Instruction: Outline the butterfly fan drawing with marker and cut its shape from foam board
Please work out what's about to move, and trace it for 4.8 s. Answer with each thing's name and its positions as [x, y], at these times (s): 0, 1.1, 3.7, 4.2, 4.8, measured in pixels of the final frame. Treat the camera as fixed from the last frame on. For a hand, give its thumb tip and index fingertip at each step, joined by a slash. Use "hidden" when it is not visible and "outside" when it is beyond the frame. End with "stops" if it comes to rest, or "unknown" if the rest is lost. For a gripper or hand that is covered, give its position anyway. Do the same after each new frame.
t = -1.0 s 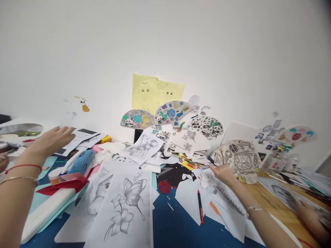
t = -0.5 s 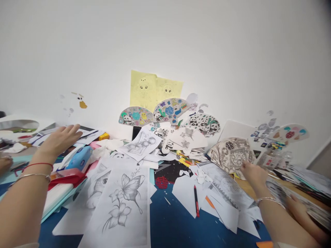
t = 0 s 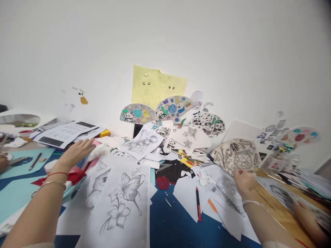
white foam board with curved cutout: [241, 135] [241, 135] [239, 134] [223, 150] [197, 177]
left hand: [87, 146]/[92, 145] [147, 177]/[154, 172] unknown
right hand: [238, 173]/[237, 175] [191, 185]/[196, 192] [242, 113]/[250, 112] unknown

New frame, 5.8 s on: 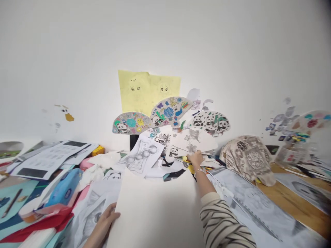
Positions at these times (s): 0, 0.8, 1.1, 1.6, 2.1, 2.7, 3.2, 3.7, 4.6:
white foam board with curved cutout: [155, 217] [163, 224] [163, 225] [163, 223] [163, 222] [160, 219] [142, 149] [212, 135] [226, 127]
butterfly and flower paper fan: [193, 141] [172, 212] [167, 213] [164, 214] [165, 212] [165, 207] [210, 203] [212, 202] [212, 202]
left hand: [122, 210]/[122, 203] [127, 216]/[126, 207] [126, 218]/[125, 207] [130, 220]/[125, 208] [129, 216]/[125, 208] [126, 217]/[124, 205] [129, 163]/[118, 156] [196, 149]/[188, 144] [205, 131]/[204, 127]
right hand: [189, 155]/[198, 151] [183, 246]/[184, 220] [176, 247]/[178, 223] outside/[179, 227] outside/[180, 228] outside/[179, 226] outside/[236, 223] [264, 165]/[278, 160] [272, 183]/[276, 181]

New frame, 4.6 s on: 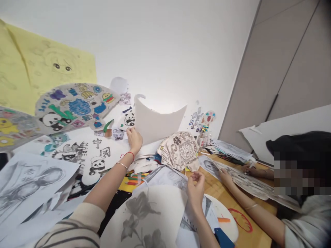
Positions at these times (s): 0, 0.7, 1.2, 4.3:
white foam board with curved cutout: [158, 126] [167, 138] [172, 135] [173, 144]
left hand: [138, 133]/[136, 128] [152, 135]/[149, 133] [156, 138]/[154, 136] unknown

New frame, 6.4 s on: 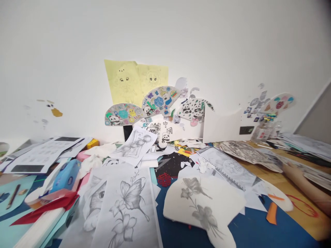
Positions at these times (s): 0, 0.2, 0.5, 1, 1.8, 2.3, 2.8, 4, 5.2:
butterfly and flower paper fan: [200, 203] [200, 203] [200, 203] [199, 200] [201, 188] [194, 183] [194, 183] [201, 186] [203, 186]

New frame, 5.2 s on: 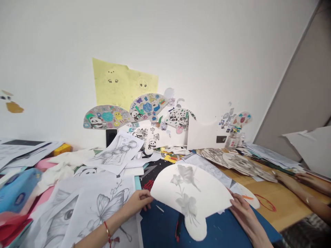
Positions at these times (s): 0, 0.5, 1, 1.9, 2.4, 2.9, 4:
butterfly and flower paper fan: [189, 192] [184, 196] [182, 193] [171, 156] [179, 135] [218, 123] [158, 154]
left hand: [155, 198]/[152, 202] [154, 212]/[158, 209] [154, 201]/[153, 209] [147, 180]/[151, 187] [150, 189]/[150, 184] [149, 185]/[150, 189] [143, 174]/[140, 182]
right hand: [232, 199]/[232, 196] [224, 202]/[225, 200] [224, 205]/[225, 203] [183, 183]/[194, 166] [195, 147]/[197, 135] [199, 139]/[198, 142] [166, 181]/[171, 174]

